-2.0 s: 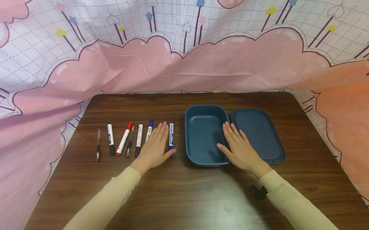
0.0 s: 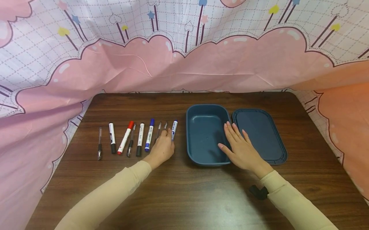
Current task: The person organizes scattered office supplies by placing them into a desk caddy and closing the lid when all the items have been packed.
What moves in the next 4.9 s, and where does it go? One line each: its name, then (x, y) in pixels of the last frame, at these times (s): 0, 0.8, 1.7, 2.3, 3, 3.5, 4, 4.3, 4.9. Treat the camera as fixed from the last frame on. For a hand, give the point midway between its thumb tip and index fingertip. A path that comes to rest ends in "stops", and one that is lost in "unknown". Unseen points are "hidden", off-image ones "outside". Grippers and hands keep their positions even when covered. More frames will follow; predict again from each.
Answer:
white marker with blue cap: (173, 134) (175, 116) (197, 118) (206, 124) (208, 131) (210, 133) (212, 136) stops
left hand: (174, 134) (178, 120) (198, 121) (208, 126) (211, 135) (212, 136) (212, 130) (211, 127) (207, 112)

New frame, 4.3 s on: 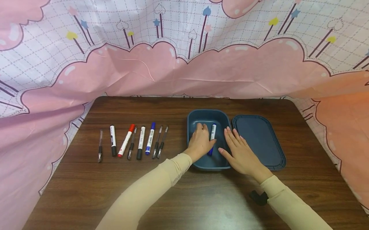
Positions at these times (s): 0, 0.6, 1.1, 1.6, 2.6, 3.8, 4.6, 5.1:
clear pen with black grip: (163, 142) (163, 142) (163, 142) (163, 142) (163, 142) (165, 141) (169, 120) (186, 112)
left hand: (212, 131) (209, 117) (200, 105) (169, 107) (165, 133) (166, 135) (170, 114) (187, 107)

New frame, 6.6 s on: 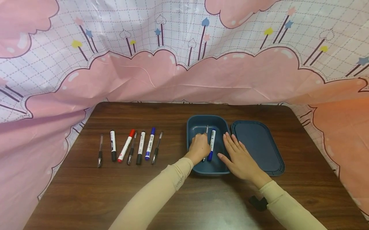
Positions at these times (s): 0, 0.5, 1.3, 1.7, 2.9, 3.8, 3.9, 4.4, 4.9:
left hand: (209, 141) (211, 147) (210, 139) (213, 129) (172, 121) (162, 141) (162, 142) (161, 145) (159, 142)

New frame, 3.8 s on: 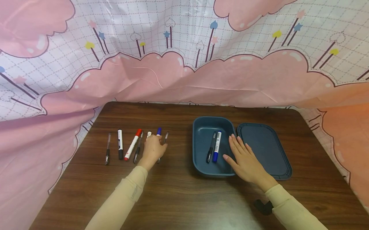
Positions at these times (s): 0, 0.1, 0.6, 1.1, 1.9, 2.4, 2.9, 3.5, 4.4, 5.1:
clear pen with black grip: (163, 148) (163, 148) (164, 146) (163, 142) (184, 122) (204, 122) (210, 133) (209, 136) (208, 143) (208, 145)
left hand: (168, 141) (168, 142) (167, 145) (165, 142) (184, 120) (205, 120) (212, 129) (210, 133) (213, 145) (214, 139)

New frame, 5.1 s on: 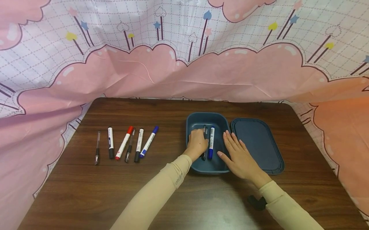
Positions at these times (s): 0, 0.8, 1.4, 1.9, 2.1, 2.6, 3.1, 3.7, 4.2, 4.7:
white marker with blue cap and blue end: (149, 142) (149, 142) (149, 142) (149, 142) (149, 142) (149, 142) (149, 142) (149, 138) (159, 120) (188, 110)
left hand: (209, 136) (200, 115) (173, 108) (153, 109) (148, 113) (153, 129) (153, 135) (154, 134) (163, 119) (190, 110)

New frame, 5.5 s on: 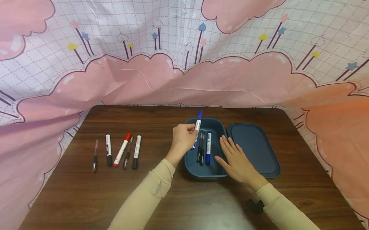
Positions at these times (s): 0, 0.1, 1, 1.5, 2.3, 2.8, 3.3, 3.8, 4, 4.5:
white marker with blue cap and blue end: (197, 130) (196, 131) (199, 142) (201, 147) (190, 146) stops
left hand: (199, 127) (199, 128) (203, 143) (204, 146) (208, 134) (206, 127) (195, 113) (172, 101) (164, 100) (144, 112)

